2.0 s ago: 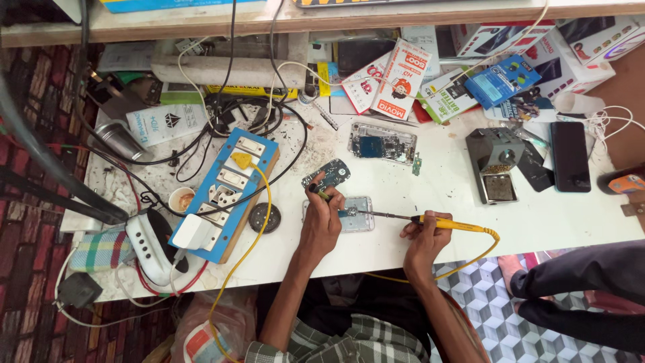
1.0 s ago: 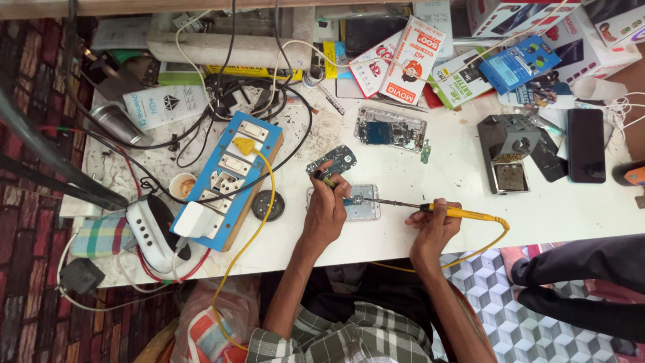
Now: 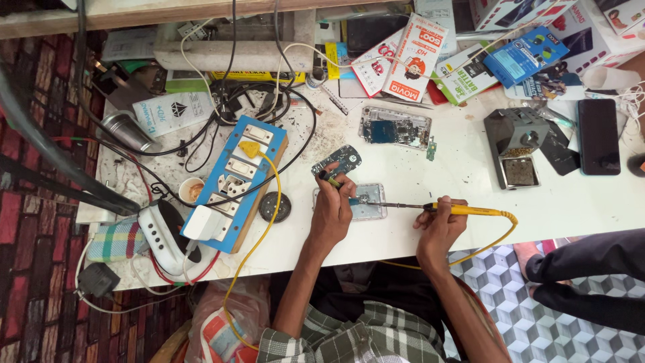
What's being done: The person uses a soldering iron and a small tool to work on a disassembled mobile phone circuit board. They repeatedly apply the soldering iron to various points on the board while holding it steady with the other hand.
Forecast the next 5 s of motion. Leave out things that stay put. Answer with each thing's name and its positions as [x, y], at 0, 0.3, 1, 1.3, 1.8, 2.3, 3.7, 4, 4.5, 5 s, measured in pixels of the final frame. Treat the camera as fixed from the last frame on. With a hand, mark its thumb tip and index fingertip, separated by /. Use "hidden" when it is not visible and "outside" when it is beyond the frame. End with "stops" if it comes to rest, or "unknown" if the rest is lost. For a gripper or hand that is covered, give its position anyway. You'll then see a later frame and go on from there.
left hand: [347, 183]/[339, 164] [347, 182]/[340, 165] [346, 183]/[323, 156] [350, 185]/[312, 157] [348, 183]/[334, 162] [352, 183]/[343, 168] [346, 188]/[307, 161] [347, 187]/[323, 161] stops
right hand: [446, 196]/[440, 204] [443, 196]/[435, 204] [442, 197]/[438, 206] [442, 196]/[437, 205] [437, 193]/[431, 202] [450, 197]/[439, 200] [445, 191]/[442, 194] [435, 186]/[439, 190] [428, 190]/[432, 195] [427, 189]/[431, 195]

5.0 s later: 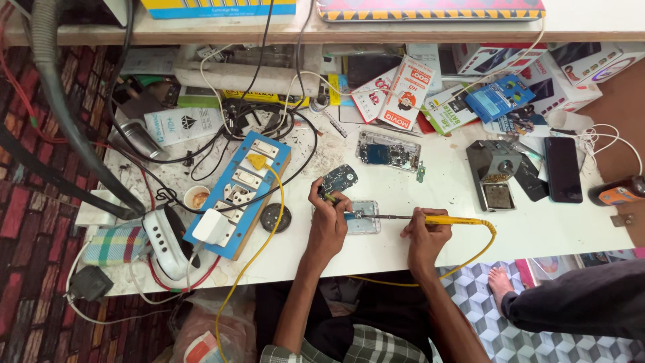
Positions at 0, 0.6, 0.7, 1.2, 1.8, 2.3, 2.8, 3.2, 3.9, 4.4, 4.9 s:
small green and black screwdriver: [331, 198] [325, 193] [317, 194] [327, 195] stops
left hand: [343, 200]/[323, 178] [337, 193]/[319, 175] [330, 190]/[312, 174] [337, 193]/[323, 178] stops

